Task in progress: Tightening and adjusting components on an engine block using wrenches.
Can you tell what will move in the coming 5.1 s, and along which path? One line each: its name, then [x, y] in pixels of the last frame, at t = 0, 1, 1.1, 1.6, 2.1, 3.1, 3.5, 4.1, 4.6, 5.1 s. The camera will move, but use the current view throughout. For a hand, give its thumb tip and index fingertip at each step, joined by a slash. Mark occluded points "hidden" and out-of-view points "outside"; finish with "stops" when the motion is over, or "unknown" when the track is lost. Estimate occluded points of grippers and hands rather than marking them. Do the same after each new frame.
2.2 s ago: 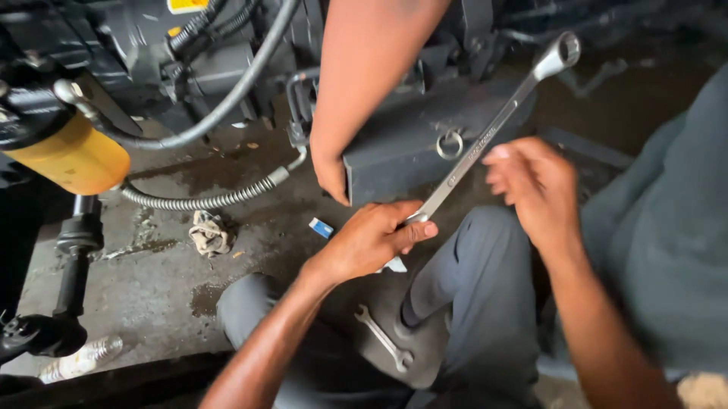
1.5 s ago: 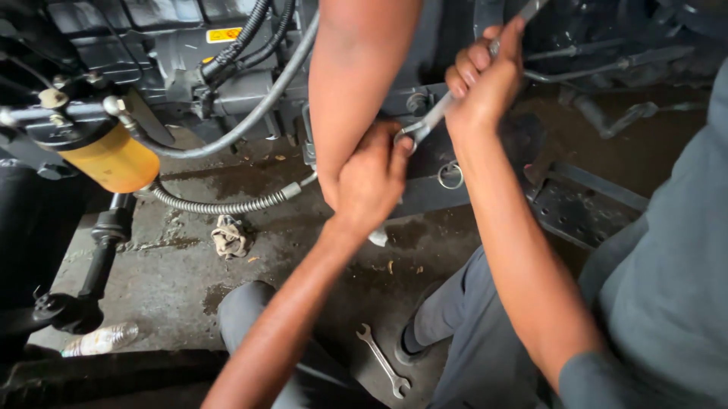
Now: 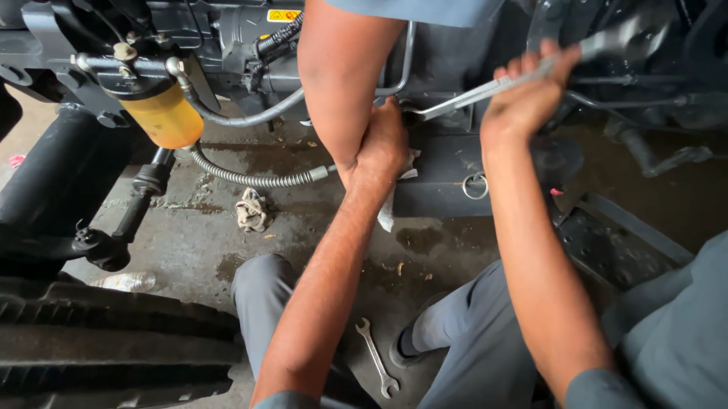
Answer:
long silver ring wrench: [527, 76] [502, 59] [474, 73] [477, 95] [479, 113] [527, 108] [531, 126] [566, 110] [603, 92] [589, 162]
left hand: [392, 111]/[387, 119] [394, 130]/[392, 129] [385, 132]/[383, 133] [231, 206]/[233, 211] [208, 217]/[208, 229] [417, 126]/[409, 146] [433, 131]/[425, 112] [421, 85]/[412, 60] [416, 65]/[409, 40] [426, 89]/[421, 70]
right hand: [581, 49]/[547, 46] [586, 26]/[534, 42] [572, 23]/[523, 28] [481, 19]/[500, 7] [567, 117]/[522, 108] [630, 106]/[574, 104] [616, 132]/[575, 123] [720, 68]/[658, 72] [690, 47]/[651, 61] [590, 150]/[585, 163]

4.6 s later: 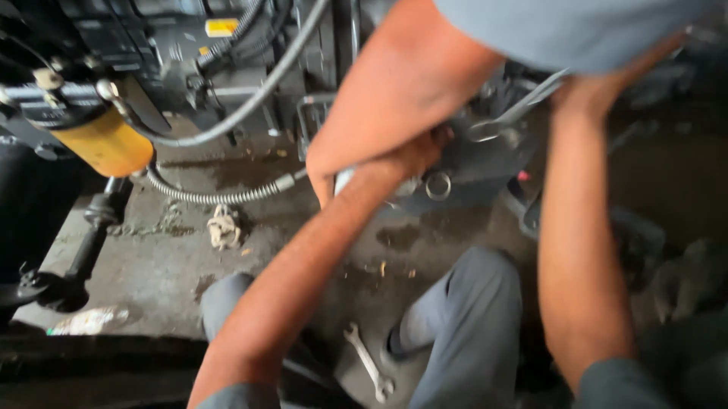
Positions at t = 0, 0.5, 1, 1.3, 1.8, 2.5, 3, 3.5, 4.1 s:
long silver ring wrench: [557, 83] [551, 147] [551, 184] [554, 190] [546, 237] stops
white cloth rag: [346, 182] [346, 182] [346, 182] [346, 182] [346, 182] [338, 251] [326, 250] [350, 249] [330, 238]
left hand: [370, 70]/[360, 45] [385, 90]/[377, 71] [382, 112]/[366, 102] [386, 101]/[370, 102] [399, 75]/[391, 94] [331, 187]/[359, 186] [338, 184]/[353, 177] [378, 207]/[385, 201] [366, 196]/[374, 194]
right hand: [633, 29]/[598, 46] [550, 133]/[547, 146] [539, 172]/[549, 168] [538, 173]/[553, 166] [501, 106]/[503, 101] [385, 117]/[408, 135] [376, 119]/[405, 131] [373, 121]/[400, 122] [366, 118]/[392, 125]

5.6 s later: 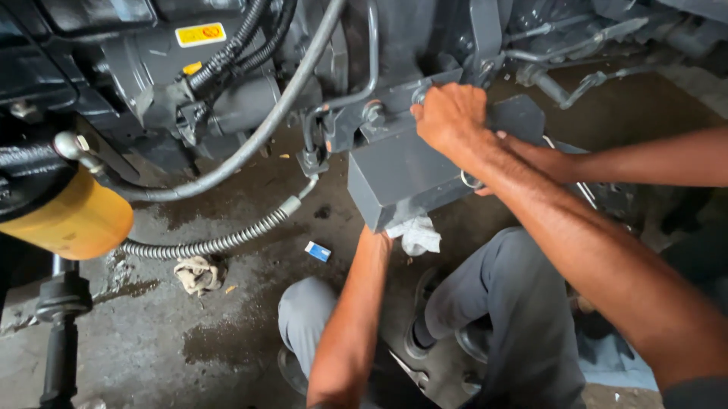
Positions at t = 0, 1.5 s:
white cloth rag: [416, 233] [494, 267]
left hand: [405, 186]/[408, 181] [452, 193]/[460, 204]
right hand: [412, 110]/[434, 113] [508, 260]/[496, 252]

